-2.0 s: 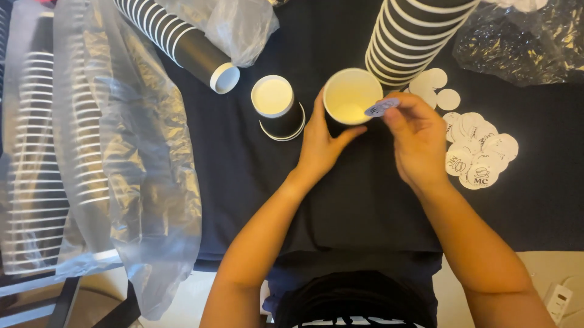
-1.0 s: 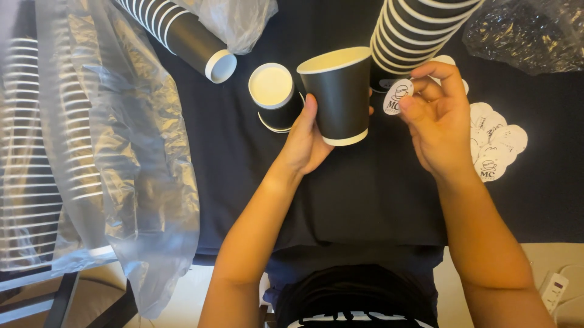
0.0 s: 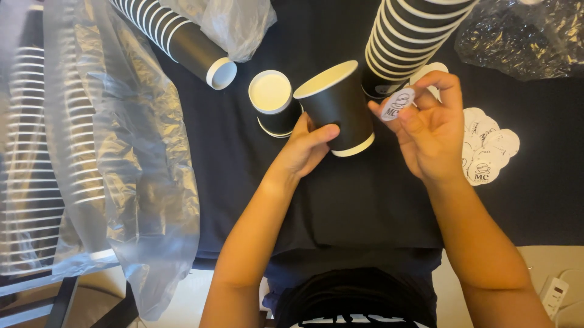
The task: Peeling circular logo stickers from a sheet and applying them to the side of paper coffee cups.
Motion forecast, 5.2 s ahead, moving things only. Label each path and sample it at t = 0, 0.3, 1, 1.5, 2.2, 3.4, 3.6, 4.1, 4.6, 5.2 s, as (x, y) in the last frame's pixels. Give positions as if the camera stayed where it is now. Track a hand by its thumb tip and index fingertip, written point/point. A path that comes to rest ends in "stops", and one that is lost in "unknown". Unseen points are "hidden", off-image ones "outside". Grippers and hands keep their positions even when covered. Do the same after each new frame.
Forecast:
black paper coffee cup: (338, 108) (339, 116) (329, 132) (325, 122) (349, 106) (351, 111) (361, 103) (369, 114) (369, 116) (374, 115)
round MC logo sticker: (397, 104) (402, 92) (382, 111) (378, 106) (364, 122) (361, 121) (386, 105) (383, 128) (381, 135) (374, 149)
left hand: (340, 129)/(342, 96) (330, 126)/(349, 101) (296, 131)/(336, 114) (289, 120)/(332, 104) (345, 114)/(342, 95) (351, 131)/(343, 93) (352, 126)/(342, 90) (347, 134)/(355, 105) (348, 139)/(358, 106) (338, 140)/(345, 103)
right hand: (403, 109)/(419, 89) (410, 98)/(437, 73) (384, 107)/(412, 79) (387, 101)/(393, 100) (376, 117)/(379, 119) (367, 115)/(377, 114) (361, 114)/(396, 97) (397, 117)/(406, 79) (378, 128)/(406, 79) (372, 152)/(439, 71)

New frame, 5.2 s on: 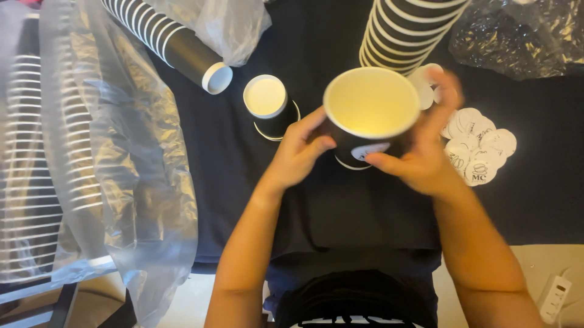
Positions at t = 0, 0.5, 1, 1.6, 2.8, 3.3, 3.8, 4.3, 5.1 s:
short stack of upside-down black paper cups: (270, 107) (270, 107) (292, 99) (300, 97) stops
round MC logo sticker: hidden hidden hidden (434, 135) (348, 114) stops
left hand: (334, 143)/(340, 106) (312, 107)/(233, 75) (312, 107)/(269, 75) (330, 119)/(320, 99) (352, 127)/(350, 120) stops

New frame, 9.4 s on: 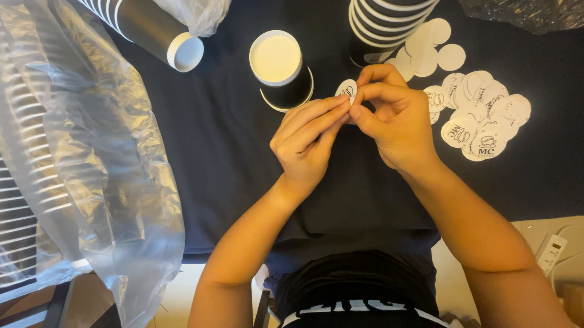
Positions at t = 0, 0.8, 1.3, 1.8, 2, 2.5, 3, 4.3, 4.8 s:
round MC logo sticker: (346, 91) (351, 94) (348, 98) (345, 105) (343, 106) (344, 105) (340, 95) (341, 97) (346, 96)
left hand: (347, 111)/(347, 106) (347, 111)/(347, 106) (343, 109)/(346, 105) (343, 112)/(343, 105) (342, 111)/(341, 104) (340, 104)/(344, 101) (338, 101)/(340, 100) (337, 101)/(338, 97) (331, 102)/(334, 100)
right hand: (350, 104)/(353, 103) (346, 107)/(349, 106) (345, 108)/(347, 107) (345, 111)/(347, 109) (342, 112)/(345, 109) (344, 109)/(347, 105) (339, 113)/(346, 101) (350, 94)/(349, 90) (364, 94)/(399, 76)

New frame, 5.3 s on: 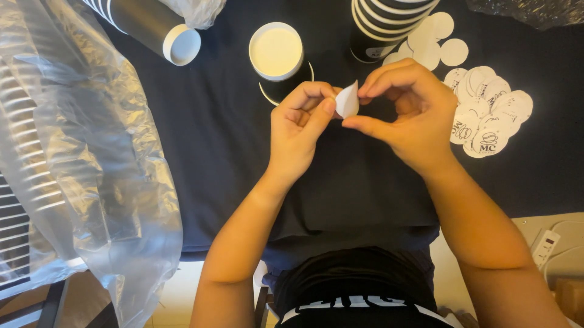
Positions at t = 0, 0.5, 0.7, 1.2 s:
round MC logo sticker: (347, 100) (348, 93) (343, 86) (339, 90)
left hand: (333, 103)/(336, 101) (333, 101)/(339, 96) (337, 103)/(333, 84) (346, 110)/(336, 93)
right hand: (343, 126)/(372, 91) (344, 115)/(356, 88) (352, 105)/(363, 81) (346, 112)/(361, 86)

